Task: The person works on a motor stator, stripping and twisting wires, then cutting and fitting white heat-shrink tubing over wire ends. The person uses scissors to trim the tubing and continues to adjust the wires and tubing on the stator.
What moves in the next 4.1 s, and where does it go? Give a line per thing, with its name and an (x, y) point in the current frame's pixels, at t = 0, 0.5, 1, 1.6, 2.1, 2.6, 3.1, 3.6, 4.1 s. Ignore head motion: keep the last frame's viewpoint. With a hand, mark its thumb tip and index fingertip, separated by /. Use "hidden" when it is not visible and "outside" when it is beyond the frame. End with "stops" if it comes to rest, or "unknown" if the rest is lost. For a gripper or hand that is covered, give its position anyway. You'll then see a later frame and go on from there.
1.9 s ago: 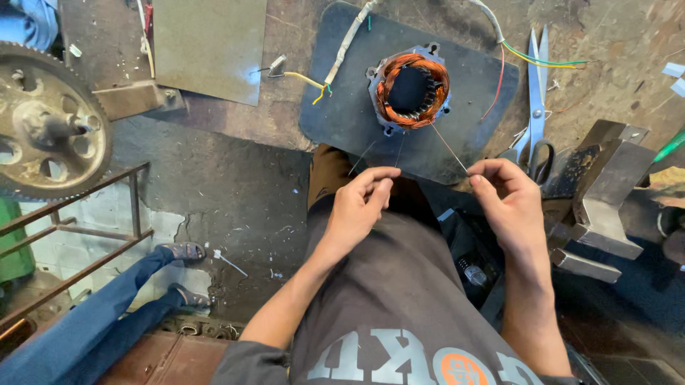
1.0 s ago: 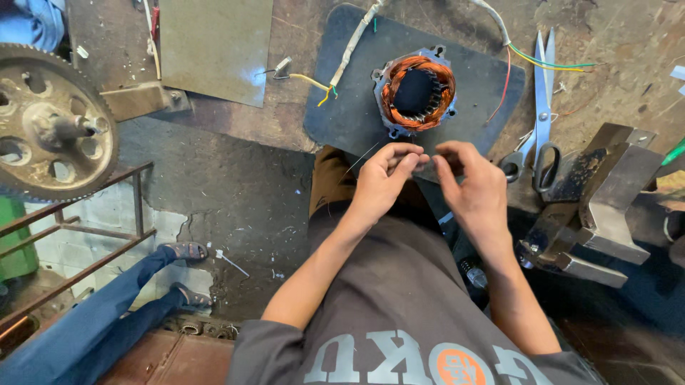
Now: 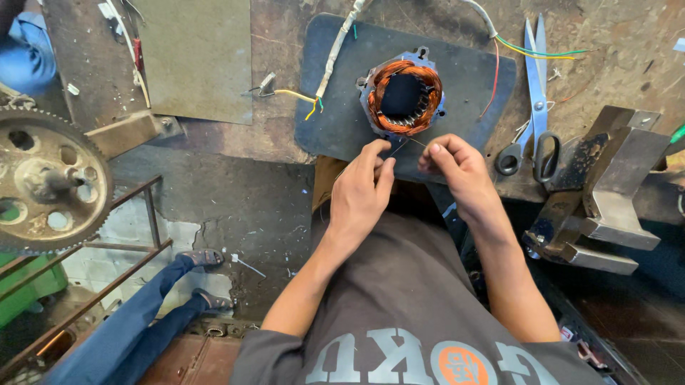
thin copper lead wire: (415, 141) (409, 150) (408, 147) (414, 156) (415, 145) (425, 151) (441, 161) (414, 147) (422, 157)
left hand: (389, 165)/(383, 149) (421, 185)/(418, 173) (394, 165)/(388, 150) (424, 190)/(420, 185) (401, 177)/(396, 161) (440, 189)/(434, 179) (418, 175)/(417, 172) (432, 188)/(429, 181) (432, 184)/(434, 182)
right hand: (435, 147)/(427, 154) (429, 180)/(424, 167) (422, 150)/(418, 149) (425, 191)/(421, 181) (439, 165)/(432, 171) (438, 175)/(433, 171) (456, 182)/(455, 184) (435, 165)/(423, 163) (420, 199)/(415, 189)

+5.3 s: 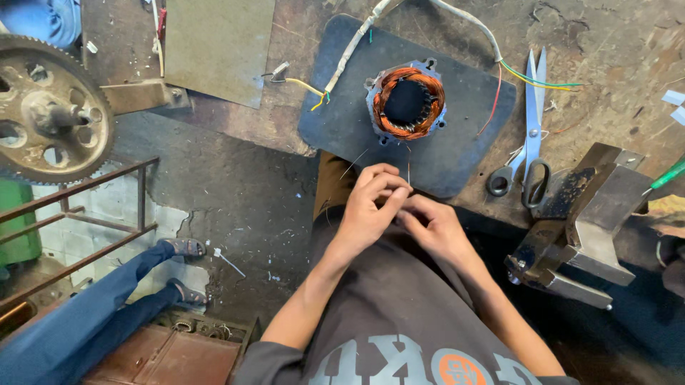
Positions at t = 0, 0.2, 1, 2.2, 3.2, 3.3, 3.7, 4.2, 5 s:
thin copper lead wire: (409, 171) (412, 165) (417, 157) (410, 163) (417, 148) (417, 155) (450, 159) (436, 152) (410, 140)
left hand: (402, 190)/(405, 186) (416, 198)/(414, 191) (421, 206)/(418, 198) (415, 200)/(416, 191) (394, 238)/(393, 222) (382, 197)/(395, 174) (403, 149)/(415, 139) (405, 149)/(409, 132) (336, 179)/(337, 167)
right hand: (402, 216)/(401, 208) (411, 202)/(402, 194) (426, 178)/(415, 176) (413, 200)/(404, 190) (419, 171)/(408, 167) (425, 180)/(413, 170) (491, 178)/(490, 168) (428, 142)/(425, 122) (422, 156)/(427, 147)

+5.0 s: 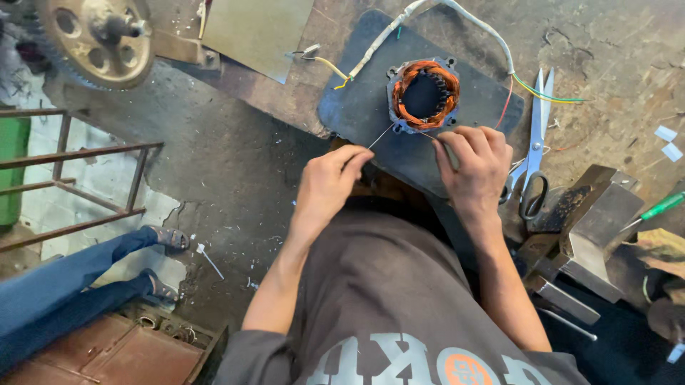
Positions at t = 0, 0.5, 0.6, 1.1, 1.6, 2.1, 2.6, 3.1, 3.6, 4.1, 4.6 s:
thin copper lead wire: (427, 135) (423, 159) (419, 157) (406, 126) (406, 126) (466, 130) (484, 160) (488, 153) (474, 139) (479, 155) (446, 163)
left hand: (359, 158)/(361, 150) (275, 161)/(269, 146) (321, 136)/(318, 123) (347, 158)/(345, 157) (306, 143)/(309, 123) (415, 138)/(439, 109) (456, 156)/(465, 146) (461, 161)/(469, 152) (466, 165)/(472, 150) (455, 169)/(472, 155) (430, 241)/(452, 235)
right hand: (437, 146)/(443, 138) (427, 147)/(428, 146) (441, 153)/(446, 150) (487, 243)/(493, 227) (478, 137)/(484, 129) (497, 214)/(506, 201) (516, 246)/(523, 237) (575, 226)/(579, 209) (473, 170)/(480, 160) (507, 218)/(512, 211) (447, 128)/(446, 133)

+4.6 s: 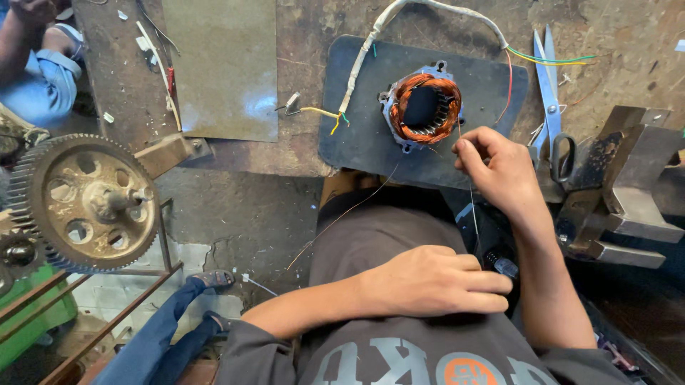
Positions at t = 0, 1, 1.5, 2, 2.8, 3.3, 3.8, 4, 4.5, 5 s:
thin copper lead wire: (472, 198) (378, 234) stops
white sleeved cable with colored wires: (383, 17) (383, 17) (343, 67) (376, 11) (265, 111) (190, 81) (179, 75) (196, 110) (248, 128) (274, 88)
left hand: (475, 294)/(499, 289) (432, 331)/(426, 322) outside (271, 183)/(261, 158) (202, 178)/(176, 158) (292, 198)/(274, 190) (301, 202)/(293, 194) (312, 230)/(305, 222) (234, 208)/(215, 200) (303, 147)/(285, 132)
right hand: (462, 147)/(461, 148) (497, 232)/(499, 222) (342, 122)/(322, 95) (310, 117)/(294, 99) (254, 180)/(232, 145) (358, 157)/(351, 178) (349, 179)/(340, 172) (311, 188)/(303, 145) (279, 128)/(254, 122) (304, 79)/(302, 64)

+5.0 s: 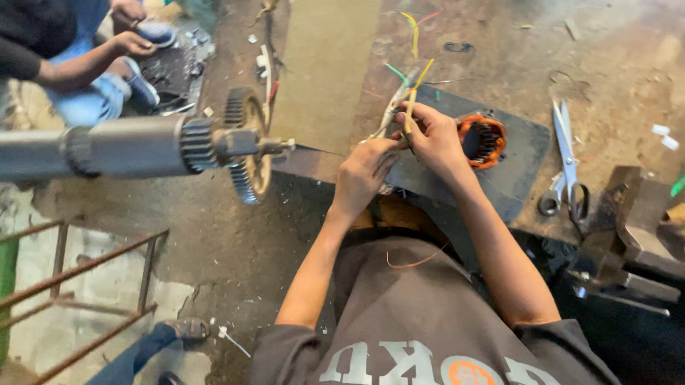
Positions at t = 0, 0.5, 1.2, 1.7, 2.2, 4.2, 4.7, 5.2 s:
white sleeved cable with colored wires: (390, 112) (388, 112) (497, 114) stops
long white tubing: hidden hidden hidden hidden hidden hidden outside (392, 221)
left hand: (396, 159)/(391, 142) (393, 121)/(382, 104) (673, 342)/outside outside (376, 288)/(370, 286) (360, 315)/(352, 322) (379, 304)/(361, 303) (398, 338)/(380, 325)
right hand: (400, 115)/(396, 108) (654, 206)/(656, 198) (550, 165)/(550, 148) (452, 76)/(446, 75) (395, 77)/(386, 76) unknown

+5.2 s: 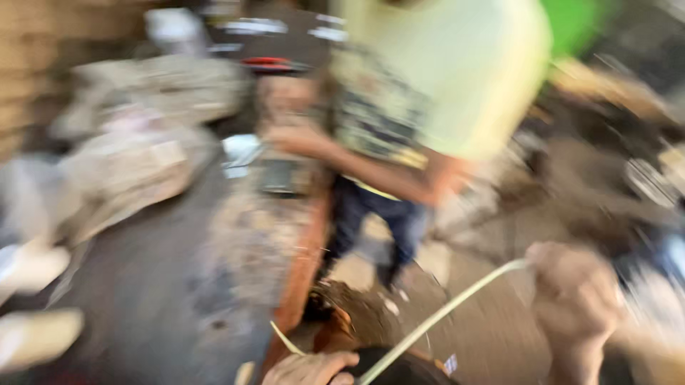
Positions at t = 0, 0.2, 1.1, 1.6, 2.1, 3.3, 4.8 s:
long white tubing: (441, 314) (458, 311) outside outside outside outside outside
left hand: (339, 367)/(348, 345) (324, 371)/(328, 351) outside outside outside outside outside
right hand: (542, 268)/(537, 270) (608, 326)/(597, 321) outside outside outside outside outside

